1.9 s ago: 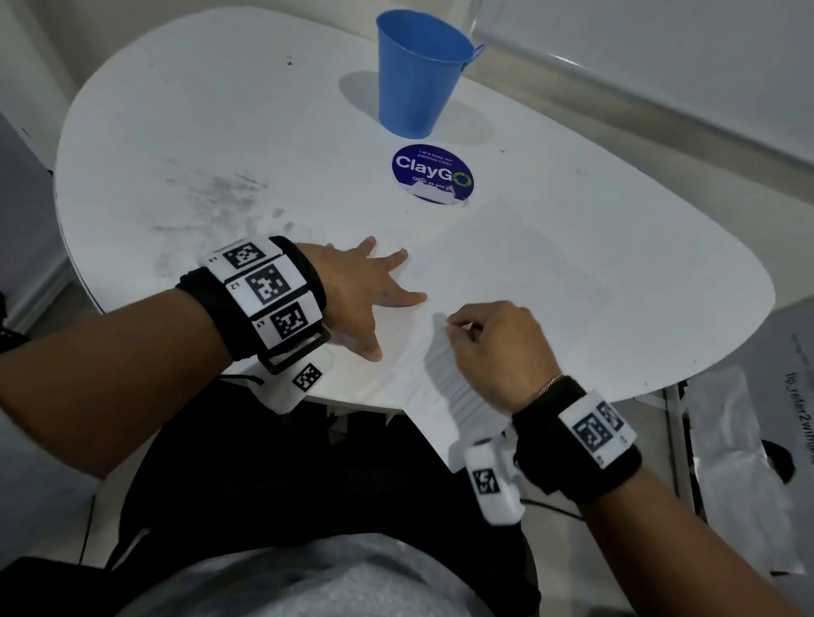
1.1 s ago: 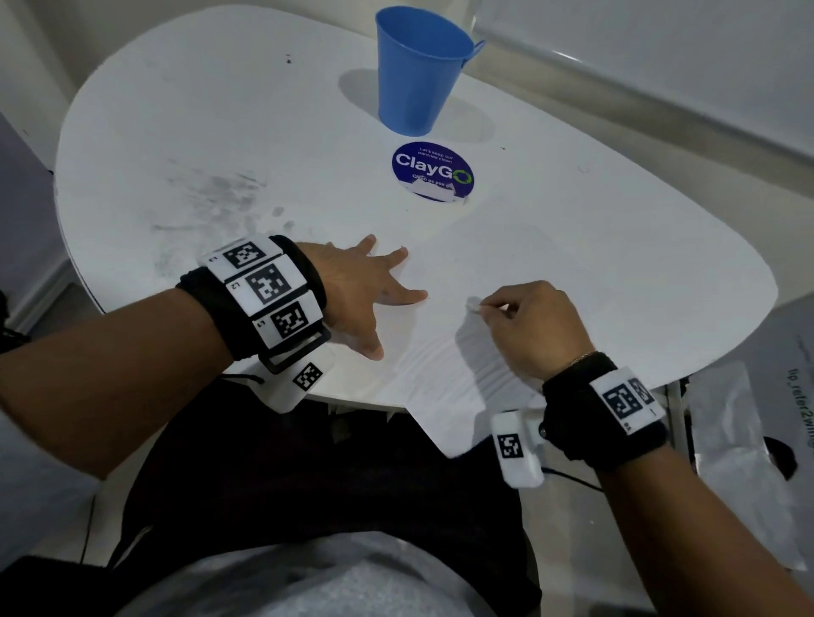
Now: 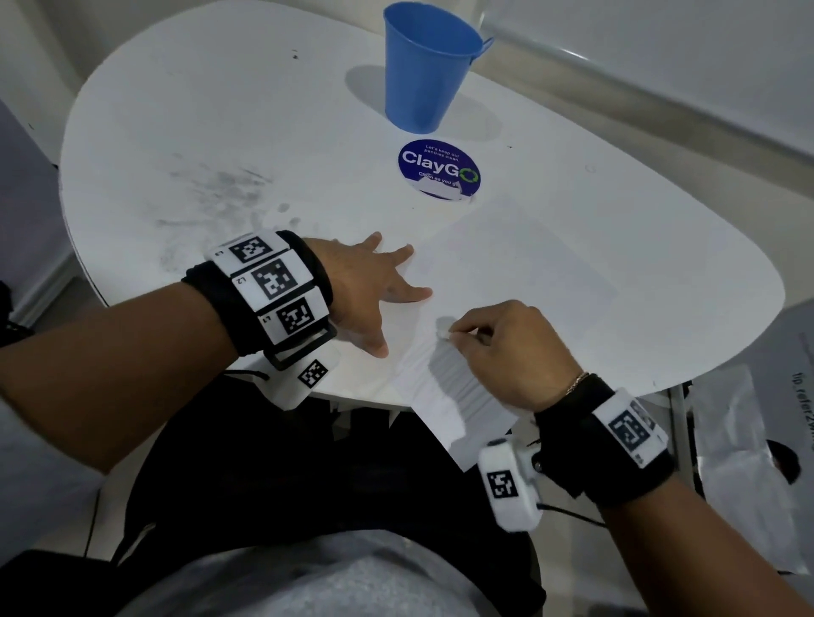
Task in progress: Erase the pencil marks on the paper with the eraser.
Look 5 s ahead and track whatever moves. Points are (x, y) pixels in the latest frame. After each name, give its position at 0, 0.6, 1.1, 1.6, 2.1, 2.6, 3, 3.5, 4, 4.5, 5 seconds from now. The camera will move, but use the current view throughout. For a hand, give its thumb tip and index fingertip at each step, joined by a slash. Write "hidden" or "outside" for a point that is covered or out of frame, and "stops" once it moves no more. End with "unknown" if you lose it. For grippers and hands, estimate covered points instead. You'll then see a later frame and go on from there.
small white eraser: (446, 335) (443, 339) (479, 319) (446, 330) (440, 325) (418, 352) (406, 360) (404, 364) (433, 337) (404, 369) (463, 324)
right hand: (455, 329)/(448, 339) (454, 335)/(445, 344) (487, 314)/(476, 322) (451, 328)/(444, 334) (446, 318)/(440, 324) (426, 353)/(416, 358) (416, 352)/(406, 353) (410, 360)/(401, 363) (441, 332)/(432, 337) (416, 364)/(407, 371) (467, 319)/(458, 327)

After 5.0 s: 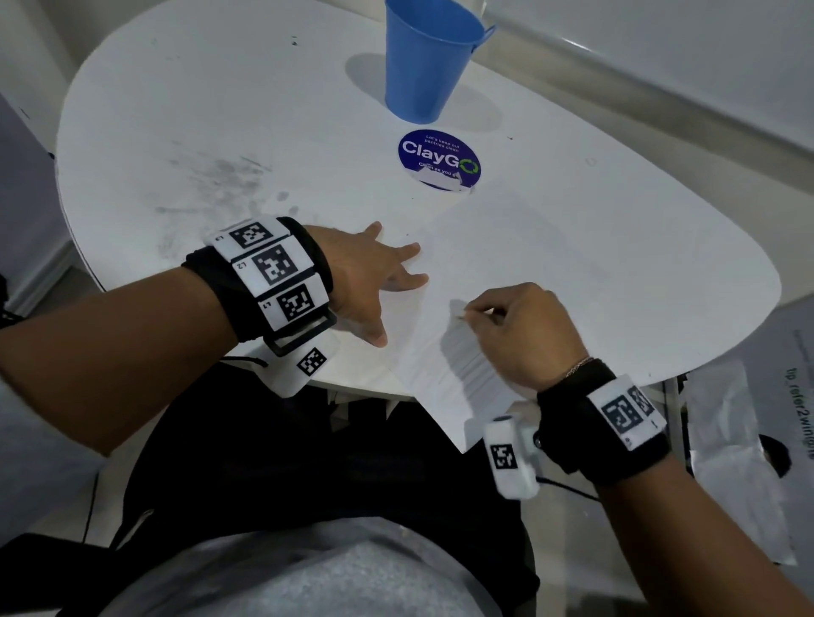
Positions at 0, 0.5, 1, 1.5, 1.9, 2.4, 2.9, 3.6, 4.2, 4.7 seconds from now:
small white eraser: (462, 314) (413, 343) (450, 314) (413, 359) (428, 335) (410, 369) (426, 332) (432, 330) (429, 317) (424, 331)
left hand: (379, 336)/(422, 273) (380, 338)/(423, 273) (380, 336)/(423, 273) (378, 338)/(423, 274) (379, 336)/(423, 273) (378, 339)/(423, 274) (379, 338)/(423, 274) (378, 338)/(424, 274) (381, 341)/(427, 278) (373, 338)/(432, 288)
right hand: (466, 309)/(457, 317) (418, 340)/(413, 349) (456, 309)/(447, 312) (423, 352)/(412, 354) (435, 333)/(427, 334) (422, 363)/(413, 369) (434, 326)/(424, 329) (432, 330)/(429, 336) (435, 314)/(432, 322) (437, 330)/(424, 327)

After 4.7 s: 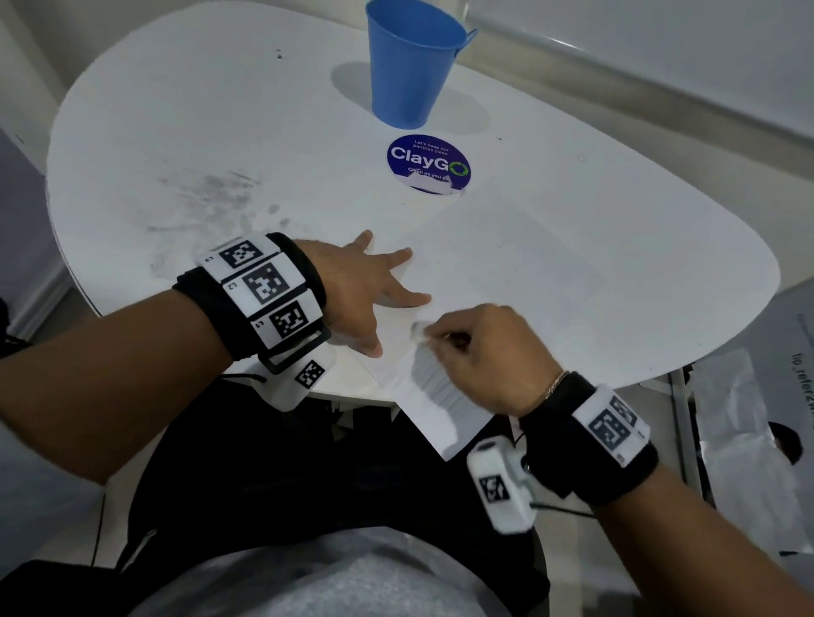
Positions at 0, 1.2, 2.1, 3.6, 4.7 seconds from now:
small white eraser: (420, 337) (440, 335) (454, 320) (449, 324) (459, 310)
right hand: (432, 335)/(419, 332) (446, 334)/(437, 335) (458, 318)/(450, 322) (453, 323)/(443, 327) (468, 307)/(454, 308)

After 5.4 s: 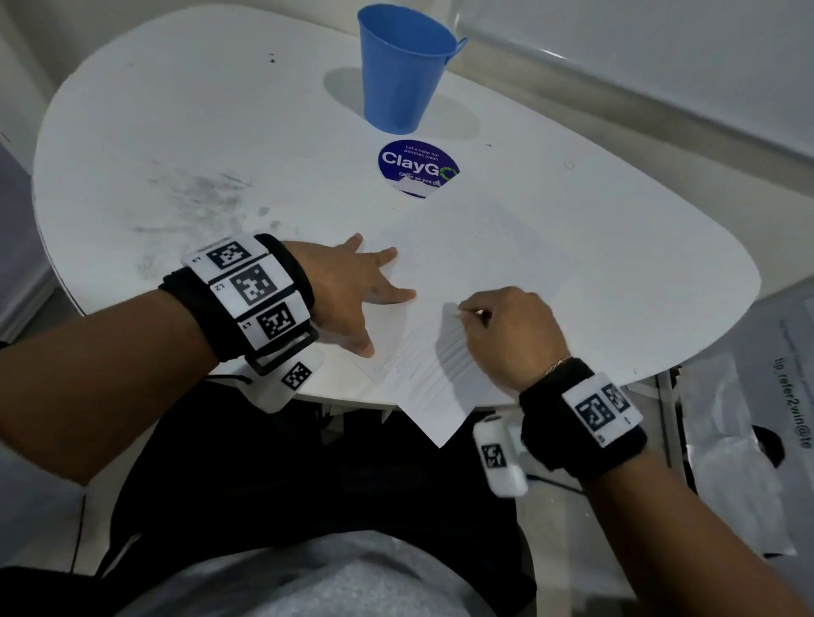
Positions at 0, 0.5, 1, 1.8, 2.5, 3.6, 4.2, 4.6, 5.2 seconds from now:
small white eraser: (457, 313) (448, 312) (420, 329) (443, 317) (396, 355) (421, 327) (419, 330) (385, 375) (386, 378)
right hand: (464, 311)/(452, 315) (461, 308)/(445, 313) (433, 327)/(420, 333) (451, 315)/(438, 319) (409, 348)/(393, 349) (432, 324)/(418, 326) (431, 325)/(415, 328) (397, 369)/(382, 368) (399, 368)/(386, 370)

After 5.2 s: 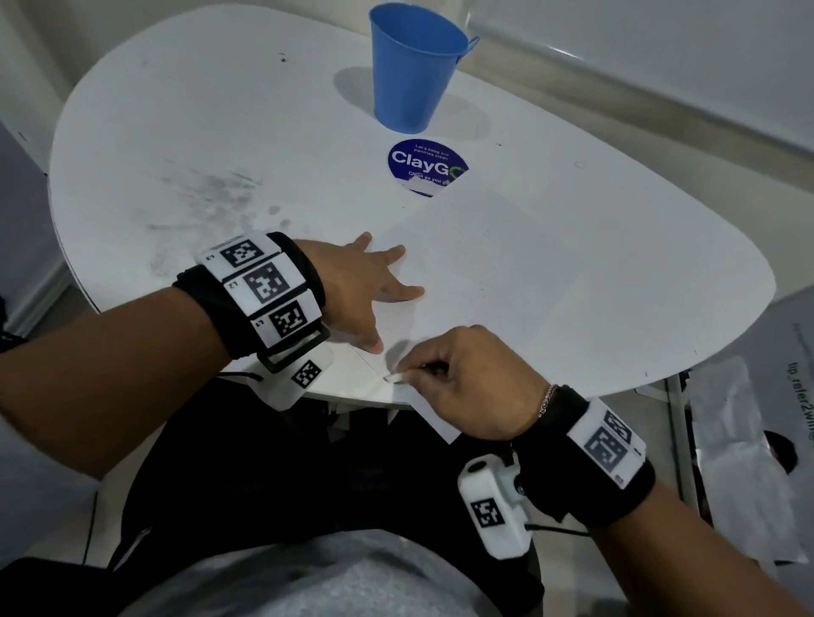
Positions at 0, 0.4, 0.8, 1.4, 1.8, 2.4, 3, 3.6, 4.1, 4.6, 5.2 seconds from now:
small white eraser: (394, 378) (407, 347) (389, 372) (397, 360) (429, 335) (428, 336) (430, 338) (437, 332) (407, 351) (449, 322) (440, 325)
right hand: (408, 368)/(394, 369) (419, 346)/(403, 342) (403, 364)/(387, 361) (409, 354)/(391, 349) (441, 332)/(426, 331) (439, 332)/(425, 332) (440, 335)/(426, 333) (449, 327)/(435, 327) (416, 348)/(402, 348) (459, 320)/(445, 323) (456, 321)/(438, 316)

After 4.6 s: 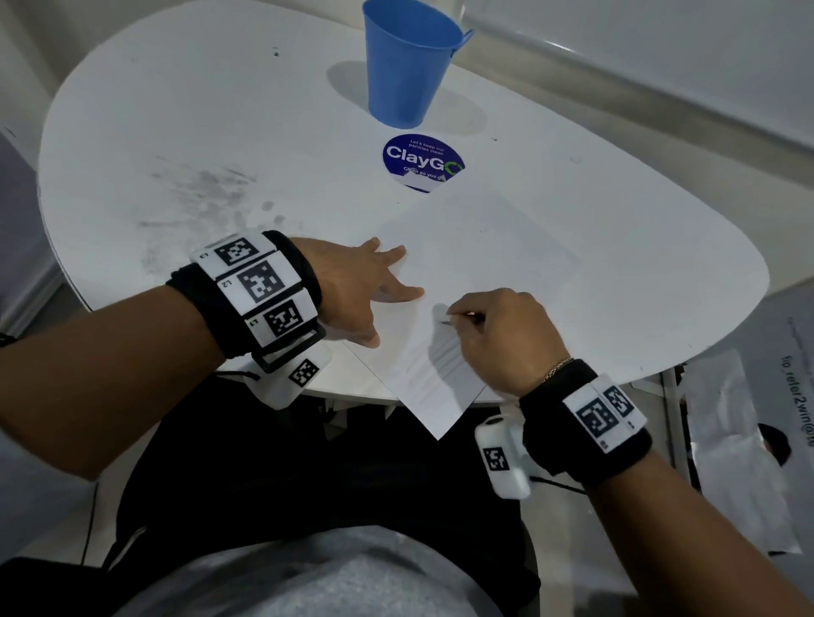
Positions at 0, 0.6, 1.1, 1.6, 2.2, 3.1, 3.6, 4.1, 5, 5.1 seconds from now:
small white eraser: (445, 318) (436, 321) (437, 320) (426, 332) (453, 317) (442, 318) (448, 297) (437, 298) (466, 309) (482, 302)
right hand: (455, 315)/(441, 319) (452, 316)/(434, 312) (444, 320)/(431, 321) (437, 330)/(425, 334) (460, 318)/(448, 320) (448, 317)/(437, 322) (455, 295)/(444, 295) (440, 294)/(434, 297) (476, 306)/(465, 310) (486, 299)/(476, 306)

